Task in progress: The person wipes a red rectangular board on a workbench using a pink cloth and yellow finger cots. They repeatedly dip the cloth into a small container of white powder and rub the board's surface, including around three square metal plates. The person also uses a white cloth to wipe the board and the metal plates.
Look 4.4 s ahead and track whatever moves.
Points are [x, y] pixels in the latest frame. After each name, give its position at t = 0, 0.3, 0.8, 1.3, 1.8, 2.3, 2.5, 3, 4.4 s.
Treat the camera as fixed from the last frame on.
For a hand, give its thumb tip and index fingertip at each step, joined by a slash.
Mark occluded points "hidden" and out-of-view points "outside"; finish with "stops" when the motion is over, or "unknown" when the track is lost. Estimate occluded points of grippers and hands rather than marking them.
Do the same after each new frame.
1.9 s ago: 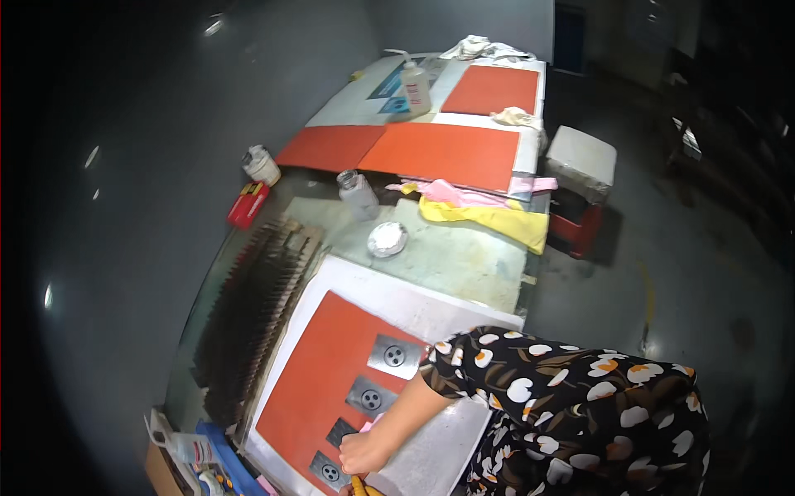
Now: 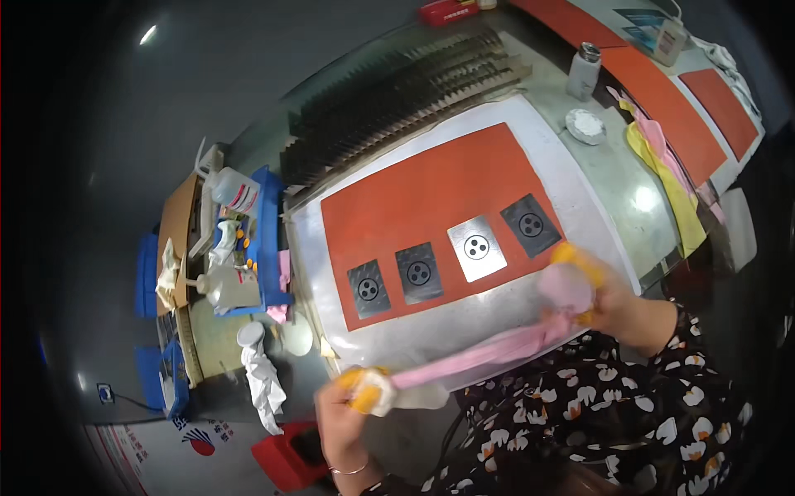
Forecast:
pink wiping cloth: [522, 337] [705, 253] [565, 208] [551, 213] [613, 66] [575, 53] [630, 54] [658, 141] [539, 238]
cream-white cloth: [400, 394] [267, 314] [280, 333] [279, 321] stops
left hand: [371, 381]/[372, 367] [287, 345]/[279, 333] [300, 345]/[279, 335] [417, 328]/[403, 302] [470, 318]/[451, 290] [478, 286]/[458, 253] [528, 277]/[502, 224] [523, 278]/[504, 215] [334, 313]/[324, 295]
right hand: [572, 251]/[555, 261] [713, 205]/[696, 207] [480, 233]/[490, 224] [457, 239]/[464, 233] [603, 58]/[607, 50] [580, 53]/[576, 45] [591, 50]/[589, 43] [596, 127]/[602, 124] [458, 277]/[459, 274]

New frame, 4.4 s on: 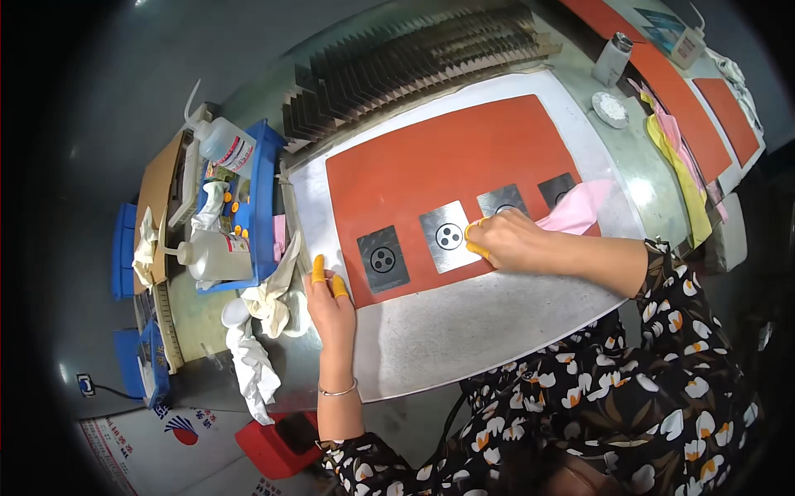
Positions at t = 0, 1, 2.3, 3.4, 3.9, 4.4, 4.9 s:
pink wiping cloth: [571, 211] [550, 219] [547, 214] [560, 195] [544, 192] [541, 186] [536, 181]
left hand: [338, 283]/[328, 263] [345, 284]/[343, 258] stops
right hand: [484, 247]/[486, 243] [454, 241]/[456, 239] [448, 235]/[445, 233] [477, 226]/[479, 224] [451, 222]/[450, 217] [459, 213]/[455, 209] [453, 214]/[455, 214]

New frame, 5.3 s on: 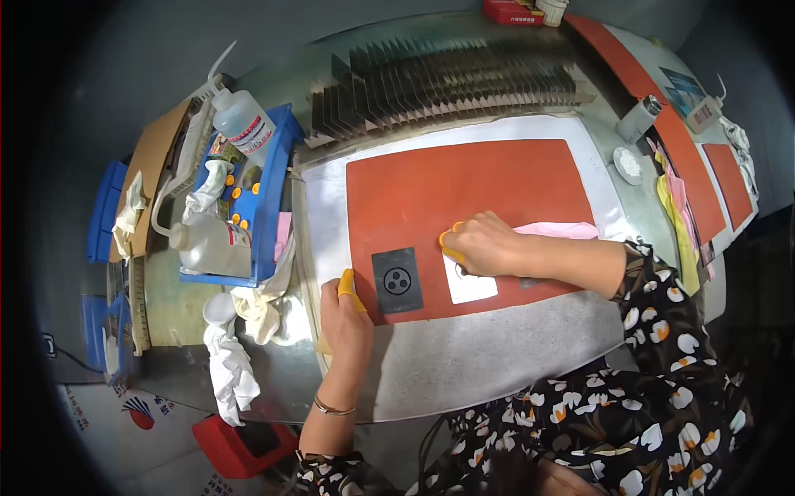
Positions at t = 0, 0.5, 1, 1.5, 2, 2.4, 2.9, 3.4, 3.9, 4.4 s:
pink wiping cloth: [550, 231] [551, 233] [552, 211] [555, 227] [588, 223] [574, 230] [576, 246] [581, 239] [550, 239] [696, 185]
left hand: [349, 304]/[347, 275] [348, 303]/[348, 275] [345, 302]/[346, 277] [346, 305]/[345, 277] [346, 309]/[342, 282] [347, 307]/[345, 279] [347, 307]/[344, 281] [346, 304]/[344, 277] [344, 308]/[345, 279] [366, 316]/[341, 294]
right hand: [463, 251]/[461, 248] [463, 257]/[461, 251] [455, 221]/[456, 217] [457, 255]/[457, 249] [498, 234]/[502, 230] [483, 242]/[486, 240] [497, 271]/[498, 268] [491, 243]/[492, 238] [443, 256]/[445, 251] [692, 172]/[692, 174]

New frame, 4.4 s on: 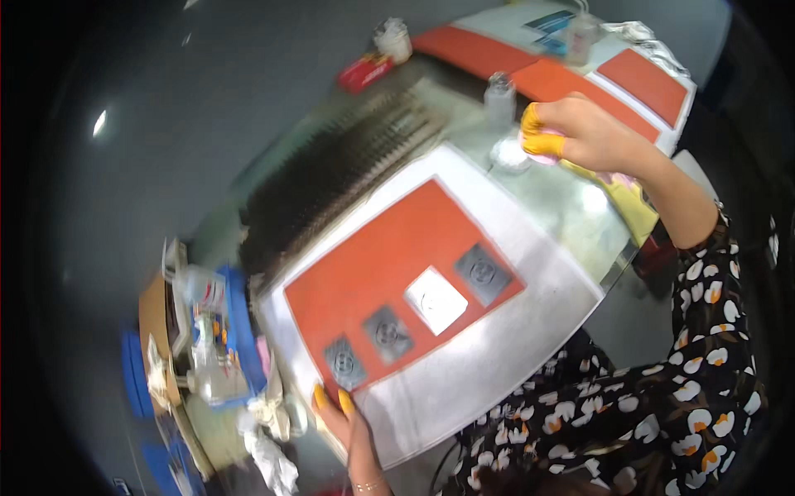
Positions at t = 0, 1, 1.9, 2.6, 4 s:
pink wiping cloth: [547, 151] [492, 85] [585, 134] [483, 284] [460, 301]
left hand: [341, 396]/[317, 387] [348, 398]/[334, 390] [342, 398]/[324, 384] [327, 384]/[315, 371] [330, 381]/[319, 369]
right hand: [531, 144]/[538, 141] [500, 87]/[497, 81] [531, 145]/[532, 139] [415, 335]/[412, 330] [421, 358]/[421, 355]

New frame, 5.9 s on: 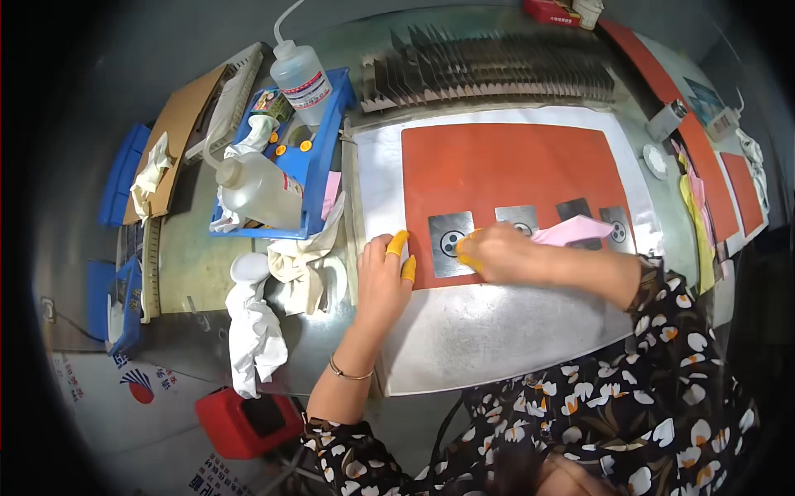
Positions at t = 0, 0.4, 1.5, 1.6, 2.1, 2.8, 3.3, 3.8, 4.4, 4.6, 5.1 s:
pink wiping cloth: [566, 232] [562, 239] [524, 261] [537, 262] [592, 267] [719, 217] [708, 165] [681, 112] [690, 131] [709, 199] [696, 201]
left hand: [408, 259]/[402, 240] [410, 262]/[405, 243] [413, 258]/[403, 232] [431, 258]/[418, 227] [576, 308]/[571, 293] [510, 298]/[495, 268] [373, 303]/[336, 287] [350, 305]/[336, 291] [352, 303]/[345, 295] [357, 297]/[348, 289] [350, 301]/[335, 291]
right hand: [468, 261]/[472, 258] [468, 265]/[464, 260] [481, 228]/[483, 237] [490, 223]/[489, 233] [568, 304]/[571, 285] [722, 177]/[715, 172] [706, 126]/[704, 122] [681, 109]/[680, 104] [690, 129]/[691, 124] [669, 165]/[670, 162] [651, 162]/[653, 156]

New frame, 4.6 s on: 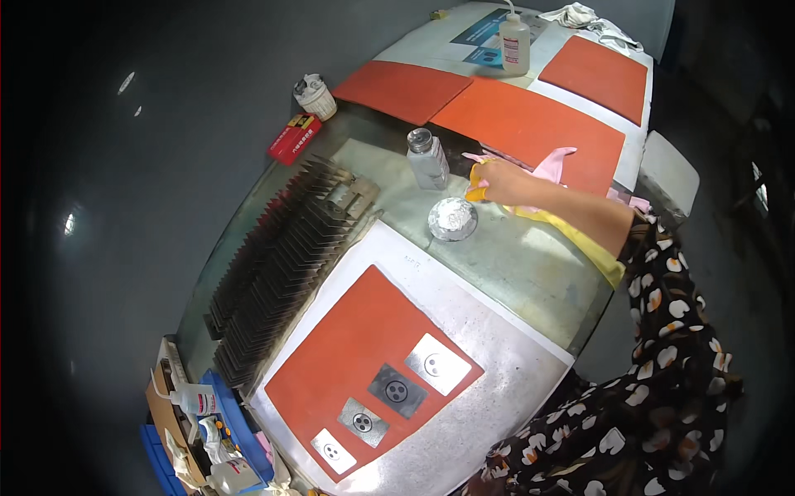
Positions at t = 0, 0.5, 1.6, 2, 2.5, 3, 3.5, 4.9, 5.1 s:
pink wiping cloth: [547, 167] [540, 177] [405, 405] [401, 417] [398, 435] [400, 425] [375, 427] [413, 419] [404, 416]
left hand: outside/[316, 494] outside/[314, 495] [324, 465]/[314, 461] [331, 465]/[325, 458] outside [480, 466]/[489, 463] [467, 469]/[473, 471] [327, 463]/[309, 454] [335, 464]/[321, 456]
right hand: [470, 194]/[472, 185] [458, 203]/[456, 193] [358, 448]/[360, 443] [364, 453]/[360, 450] [382, 439]/[389, 436] [384, 428]/[391, 426] [368, 440]/[374, 432] [350, 450]/[356, 440] [352, 441]/[352, 435]

